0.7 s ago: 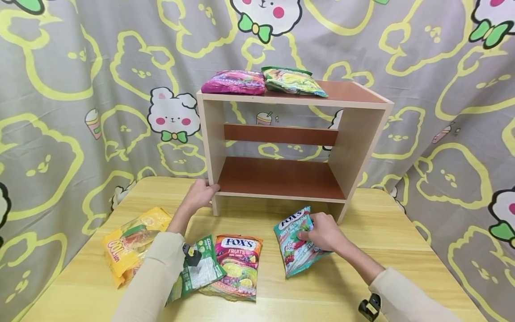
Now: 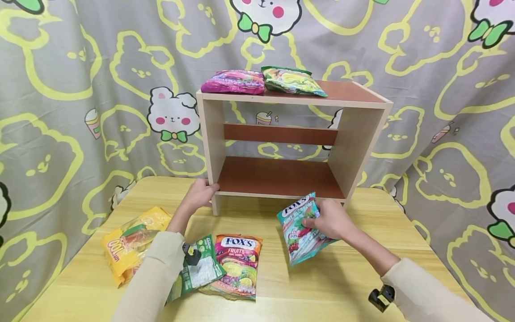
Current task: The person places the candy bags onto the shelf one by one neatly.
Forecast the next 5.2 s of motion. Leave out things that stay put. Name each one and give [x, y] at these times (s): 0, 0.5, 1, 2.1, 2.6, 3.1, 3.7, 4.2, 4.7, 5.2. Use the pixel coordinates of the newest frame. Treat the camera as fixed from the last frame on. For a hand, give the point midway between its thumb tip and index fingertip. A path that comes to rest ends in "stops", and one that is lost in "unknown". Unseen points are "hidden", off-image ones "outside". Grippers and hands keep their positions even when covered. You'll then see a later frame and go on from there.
teal Fox's candy bag: [305, 229] [311, 211] [324, 185] [381, 91] hidden hidden [362, 89] [358, 89] [355, 88] [351, 88]
right hand: [309, 222] [316, 205] [329, 177] [395, 83] unknown

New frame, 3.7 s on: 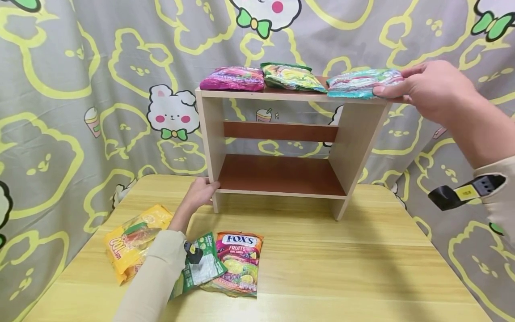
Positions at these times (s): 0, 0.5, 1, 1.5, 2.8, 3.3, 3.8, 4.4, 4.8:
teal Fox's candy bag: [363, 84] [359, 84] [356, 84] [352, 84] [344, 81] [346, 82] stops
right hand: [389, 80] [388, 84] [385, 83] [368, 87] [356, 100] [374, 90] [392, 107] [360, 169] [349, 187]

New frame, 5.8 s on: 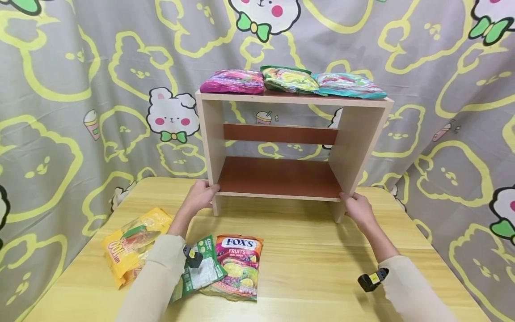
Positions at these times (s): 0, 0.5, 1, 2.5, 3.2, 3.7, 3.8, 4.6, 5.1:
yellow mango candy bag: [138, 245] [138, 245] [138, 245] [138, 245] [138, 245] [138, 245] [138, 245] [154, 240] [160, 236]
left hand: [218, 186] [219, 187] [218, 187] [217, 191] [181, 198] [146, 213] [144, 217] [148, 239] [158, 231]

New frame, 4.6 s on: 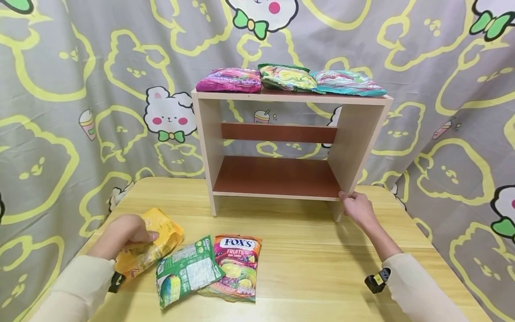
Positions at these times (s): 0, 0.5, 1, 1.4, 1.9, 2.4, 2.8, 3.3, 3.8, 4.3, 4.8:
yellow mango candy bag: [148, 243] [155, 238] [172, 226] [174, 224] [172, 224] [169, 221] [169, 221] [173, 220] [174, 220] [167, 220] [156, 218]
left hand: [145, 240] [155, 232] [172, 220] [172, 218] [182, 210] [203, 213] [199, 212] [194, 214] [183, 226] [155, 231] [134, 229]

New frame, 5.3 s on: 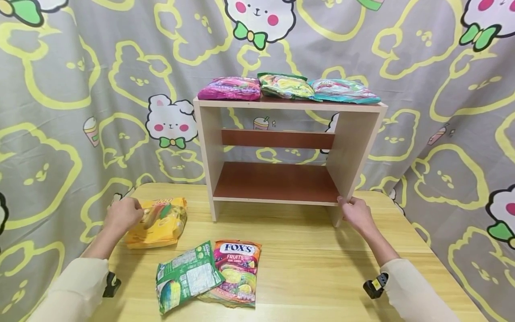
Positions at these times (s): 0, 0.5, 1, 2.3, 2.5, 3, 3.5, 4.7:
yellow mango candy bag: [158, 222] [158, 223] [161, 223] [180, 223] [181, 223] [183, 221] [180, 218] [177, 215]
left hand: [136, 215] [145, 220] [151, 221] [170, 217] [172, 215] [172, 207] stops

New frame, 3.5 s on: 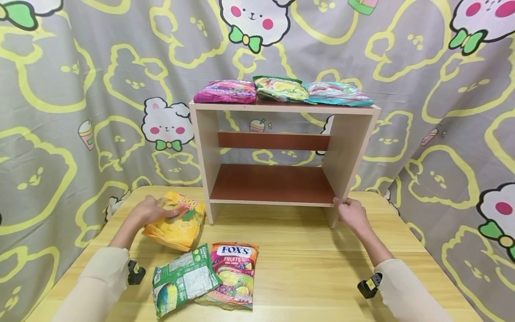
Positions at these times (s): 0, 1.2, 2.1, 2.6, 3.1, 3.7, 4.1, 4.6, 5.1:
yellow mango candy bag: [176, 221] [174, 218] [171, 216] [172, 220] [189, 227] [229, 208] [248, 194] [265, 190] [282, 189]
left hand: [169, 207] [167, 209] [165, 206] [170, 209] [194, 213] [230, 197] [244, 182] [255, 181] [267, 180]

